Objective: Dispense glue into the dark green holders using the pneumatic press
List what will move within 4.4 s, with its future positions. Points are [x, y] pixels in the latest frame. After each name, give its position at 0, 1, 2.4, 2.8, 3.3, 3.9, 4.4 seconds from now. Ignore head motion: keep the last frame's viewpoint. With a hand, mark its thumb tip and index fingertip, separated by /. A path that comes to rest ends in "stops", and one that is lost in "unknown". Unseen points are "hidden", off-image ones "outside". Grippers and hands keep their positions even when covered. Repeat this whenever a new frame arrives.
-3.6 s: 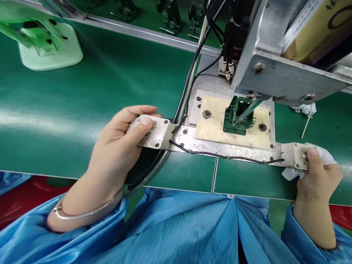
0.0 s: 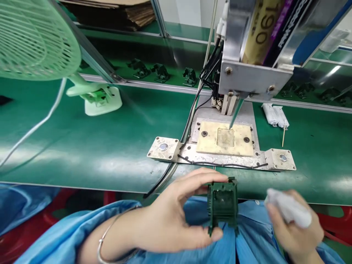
dark green plastic holder: [223, 204] [234, 213] hidden hidden hidden hidden hidden
white wiping cloth: [288, 207] [256, 237] hidden hidden [293, 172] [293, 171] [294, 163]
left hand: [217, 240]/[231, 180] [228, 245]/[243, 198] unknown
right hand: [266, 200]/[271, 201] [246, 220]/[251, 245] unknown

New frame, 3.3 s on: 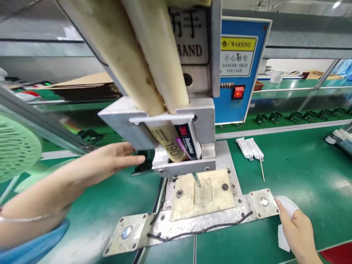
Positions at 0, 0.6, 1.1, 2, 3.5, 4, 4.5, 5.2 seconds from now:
white wiping cloth: [287, 210] [287, 210] [283, 200] [277, 200] [279, 200] [282, 199] stops
right hand: [276, 204]/[284, 227] [276, 201]/[281, 221] [268, 193]/[274, 202] [263, 191]/[268, 194] [264, 192]/[270, 195] [267, 192]/[273, 192] stops

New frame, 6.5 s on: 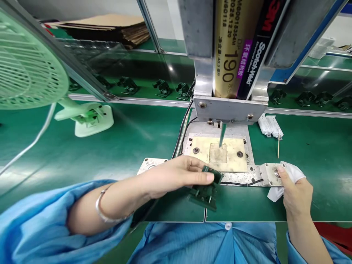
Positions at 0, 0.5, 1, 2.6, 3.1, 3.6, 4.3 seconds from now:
dark green plastic holder: [206, 188] [218, 235] [224, 235] hidden hidden hidden hidden
dark green plastic holder: hidden hidden hidden hidden hidden [169, 131] [217, 149]
white wiping cloth: [291, 175] outside [246, 261] hidden hidden [290, 188] [293, 186]
left hand: [217, 181]/[207, 182] outside/[214, 218] outside/[222, 229] unknown
right hand: [276, 165]/[280, 168] [237, 253]/outside [231, 251]/[229, 258] unknown

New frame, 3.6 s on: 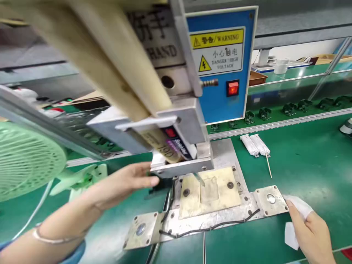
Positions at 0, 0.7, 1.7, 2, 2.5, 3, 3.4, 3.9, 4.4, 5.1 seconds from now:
dark green plastic holder: [158, 181] [209, 185] [210, 189] stops
white wiping cloth: [298, 210] [299, 207] [292, 200] [292, 200] [293, 199] [292, 200] [293, 199] [294, 199] stops
left hand: [168, 186]/[169, 177] [213, 205]/[208, 172] [146, 217]/[154, 208] [147, 216]/[154, 208] stops
right hand: [285, 205]/[285, 213] [287, 200]/[290, 213] [275, 190]/[285, 203] [275, 190]/[285, 204] [276, 190]/[283, 197] [275, 191]/[282, 195] [275, 191]/[282, 192] [276, 191]/[283, 191] [276, 190]/[285, 193] [277, 190]/[286, 196]

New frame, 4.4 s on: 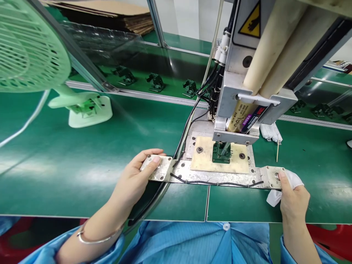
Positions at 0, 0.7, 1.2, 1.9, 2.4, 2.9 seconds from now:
dark green plastic holder: [222, 153] [222, 153] [222, 153] [213, 182] [224, 230] [228, 252]
white wiping cloth: [291, 182] [290, 183] [290, 182] [298, 185] [250, 246] [302, 249]
left hand: [162, 156]/[161, 153] [161, 157]/[162, 153] [216, 168]/[210, 133] [227, 194]/[222, 183] [231, 262]/[254, 220] outside/[233, 229]
right hand: [278, 172]/[281, 176] [277, 172]/[280, 179] [277, 172]/[278, 177] [281, 177]/[285, 180] [239, 245]/[245, 260] [282, 245]/[288, 242]

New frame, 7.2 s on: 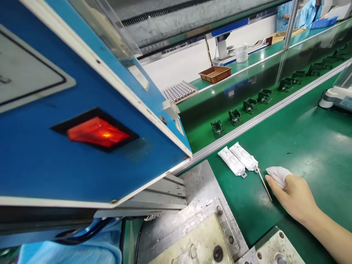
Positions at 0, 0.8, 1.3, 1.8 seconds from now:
white wiping cloth: [278, 175] [277, 175] [281, 171] [294, 182]
right hand: [269, 177]/[289, 194] [270, 176]/[281, 191] [270, 173]/[283, 186] [279, 181]/[297, 196]

